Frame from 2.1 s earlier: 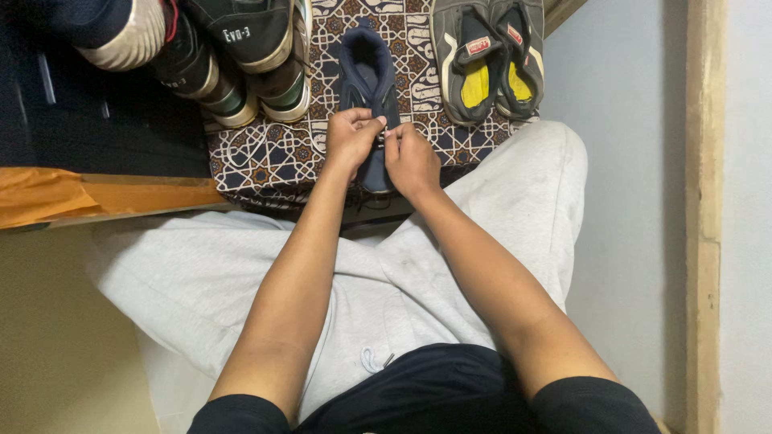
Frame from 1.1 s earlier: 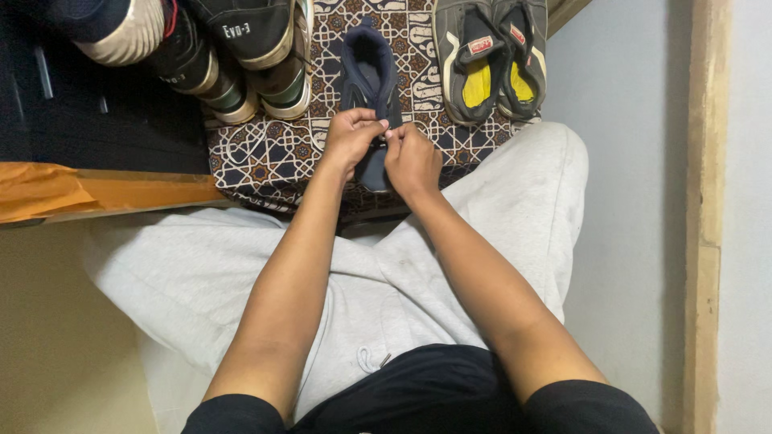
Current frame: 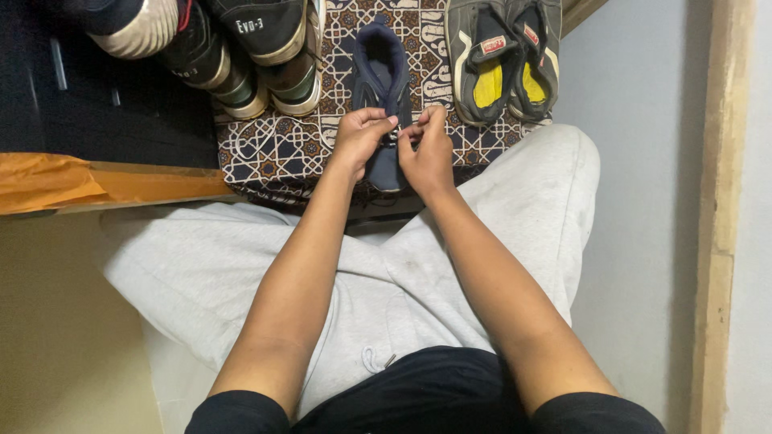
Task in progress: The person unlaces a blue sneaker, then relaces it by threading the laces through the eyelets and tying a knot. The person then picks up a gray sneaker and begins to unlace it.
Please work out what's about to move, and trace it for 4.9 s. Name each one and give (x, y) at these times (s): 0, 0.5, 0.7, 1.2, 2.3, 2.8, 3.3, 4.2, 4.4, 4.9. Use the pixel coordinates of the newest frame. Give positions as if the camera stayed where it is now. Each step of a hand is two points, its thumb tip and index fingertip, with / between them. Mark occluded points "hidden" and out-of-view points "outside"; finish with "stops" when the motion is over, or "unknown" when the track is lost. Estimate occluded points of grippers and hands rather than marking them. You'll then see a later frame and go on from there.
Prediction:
white shoelace: (394, 133) (397, 128) (398, 128) (411, 124) (418, 107) (444, 96) (442, 95) (420, 113) (416, 113) (379, 130)
left hand: (395, 120)/(393, 118) (395, 119)/(396, 117) (392, 120)/(394, 117) (401, 138)/(394, 112) (400, 139)/(389, 118) (395, 141)/(391, 118) (390, 141)/(362, 105) (355, 142)/(357, 144) (336, 124)/(330, 125) (368, 125)/(366, 122)
right hand: (403, 133)/(421, 120) (403, 125)/(422, 115) (401, 121)/(409, 115) (434, 91)/(433, 93) (408, 108)/(414, 123) (469, 62)/(465, 73) (474, 62)/(472, 73) (483, 63)/(479, 69) (485, 62)/(481, 68) (395, 110)/(398, 89)

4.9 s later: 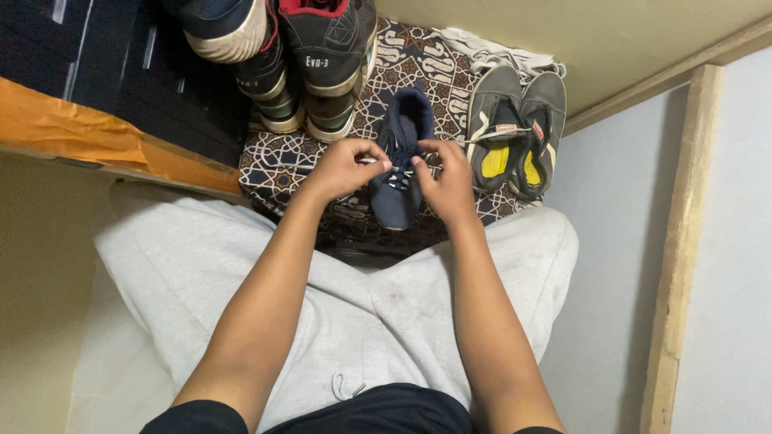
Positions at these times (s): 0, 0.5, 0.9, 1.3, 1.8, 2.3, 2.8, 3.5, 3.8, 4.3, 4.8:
white shoelace: (397, 172) (398, 141) (395, 145) (404, 149) (405, 140) (396, 171) (404, 158) (384, 171) (394, 168) (392, 175) (396, 175)
left hand: (389, 166)/(387, 163) (354, 145)/(364, 135) (395, 149)/(397, 146) (399, 151)/(396, 154) (378, 146)/(369, 159) (388, 198)/(379, 174) (396, 167)/(403, 152) (372, 159)/(378, 166) (383, 158)/(383, 153) (389, 169)/(385, 173) (396, 175)/(390, 179)
right hand: (416, 160)/(423, 144) (434, 155)/(433, 152) (383, 181)/(419, 134) (398, 175)/(414, 140) (481, 145)/(476, 136) (431, 153)/(423, 140) (399, 161)/(400, 164) (407, 169)/(419, 149) (408, 168)/(408, 149) (402, 158)/(408, 161) (405, 153)/(407, 168)

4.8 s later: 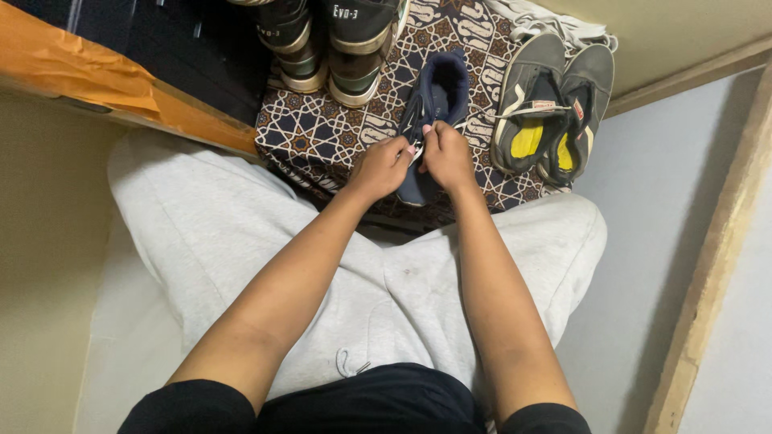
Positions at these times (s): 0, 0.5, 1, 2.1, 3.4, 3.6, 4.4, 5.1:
left hand: (414, 148)/(406, 153) (406, 142)/(407, 129) (409, 137)/(410, 131) (412, 136)/(409, 134) (411, 133)/(406, 139) (411, 134)/(406, 137) (408, 132)/(404, 132) (414, 131)/(410, 120)

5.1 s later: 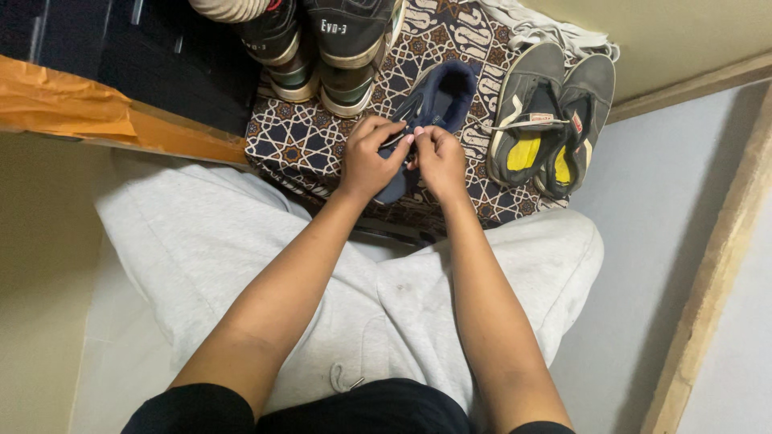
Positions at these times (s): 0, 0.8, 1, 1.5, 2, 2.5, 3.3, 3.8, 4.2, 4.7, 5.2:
navy blue sneaker: (426, 123) (417, 127) (417, 126) (415, 128) (415, 129) (416, 131) (406, 139) (405, 145) (403, 143) (405, 140) (409, 134)
white shoelace: (408, 145) (398, 153) (400, 154) (390, 144) (397, 158) (406, 156) (386, 139) (425, 144) (424, 147) (449, 141) (423, 145)
left hand: (406, 139)/(401, 128) (390, 127)/(390, 127) (392, 134)/(392, 135) (327, 71)/(332, 73) (386, 137)/(384, 130) (395, 137)/(392, 134) (333, 105)/(328, 77) (406, 163)/(412, 129) (407, 163)/(404, 132) (402, 152)/(395, 143) (402, 146)/(398, 142)
right hand: (418, 129)/(410, 142) (365, 191)/(437, 166) (381, 189)/(440, 156) (393, 198)/(443, 163) (394, 198)/(445, 162) (396, 197)/(447, 162) (390, 193)/(420, 159) (450, 128)/(439, 133) (437, 138)/(436, 138) (514, 120)/(498, 128) (569, 122)/(539, 94)

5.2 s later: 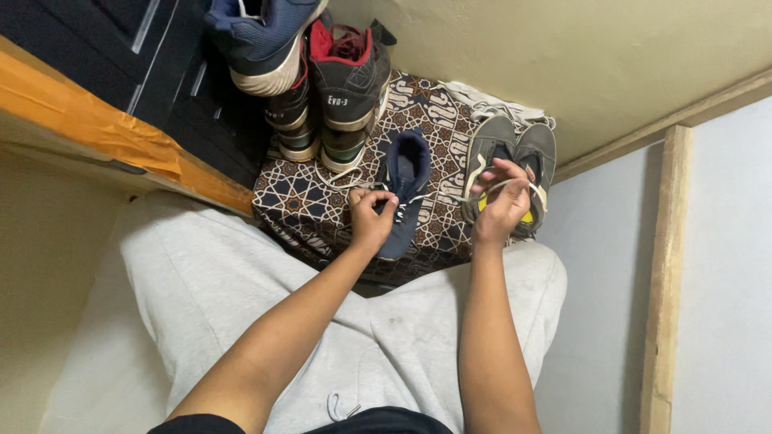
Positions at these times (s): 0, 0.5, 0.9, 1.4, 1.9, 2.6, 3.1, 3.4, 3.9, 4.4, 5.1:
white shoelace: (417, 199) (414, 201) (407, 208) (400, 213) (401, 210) (400, 210) (397, 212) (406, 209) (402, 212) (400, 210) (383, 193)
left hand: (396, 201)/(392, 198) (396, 203)/(392, 200) (395, 206)/(393, 204) (396, 208)/(395, 206) (398, 208)/(396, 206) (399, 206)/(397, 202) (394, 207)/(396, 198) (396, 206)/(397, 197) (394, 204)/(394, 202) (391, 201)/(391, 196) (326, 162)/(327, 162)
right hand: (531, 179)/(506, 159) (481, 174)/(474, 175) (429, 196)/(424, 199) (412, 210)/(413, 207) (412, 208)/(416, 206) (411, 202)/(412, 202) (405, 205)/(406, 204) (408, 203)/(415, 201) (408, 205)/(412, 204) (404, 203)/(407, 202) (413, 213)/(419, 202)

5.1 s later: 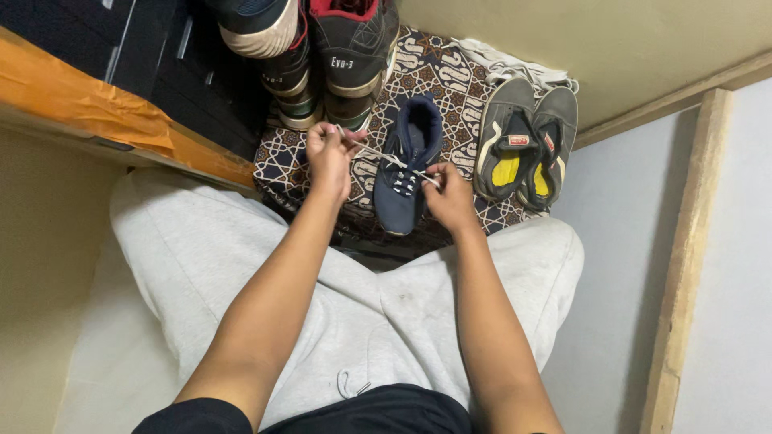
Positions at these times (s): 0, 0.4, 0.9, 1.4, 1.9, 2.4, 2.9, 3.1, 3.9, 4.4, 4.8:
navy blue sneaker: (408, 165) (413, 167) (413, 167) (414, 170) (420, 169) (424, 169) (421, 167) stops
white shoelace: (393, 162) (392, 171) (380, 167) (389, 172) (387, 167) (393, 167) (384, 158) (387, 164) (394, 169) (340, 128) (343, 184)
left hand: (333, 128)/(334, 129) (358, 183)/(346, 169) (320, 151)/(314, 165) (376, 157)/(364, 145) (363, 138)/(361, 132) (368, 120)/(368, 107) (347, 108)/(347, 97) (352, 112)/(352, 98) (311, 110)/(308, 100) (316, 137)/(305, 120) (272, 95)/(269, 83)
right hand: (425, 183)/(431, 171) (435, 183)/(441, 158) (436, 180)/(437, 157) (425, 169)/(425, 149) (429, 169)/(424, 157) (416, 178)/(419, 165) (400, 185)/(400, 173) (386, 200)/(384, 186) (452, 142)/(446, 154) (373, 172)/(354, 149) (369, 217)/(358, 210)

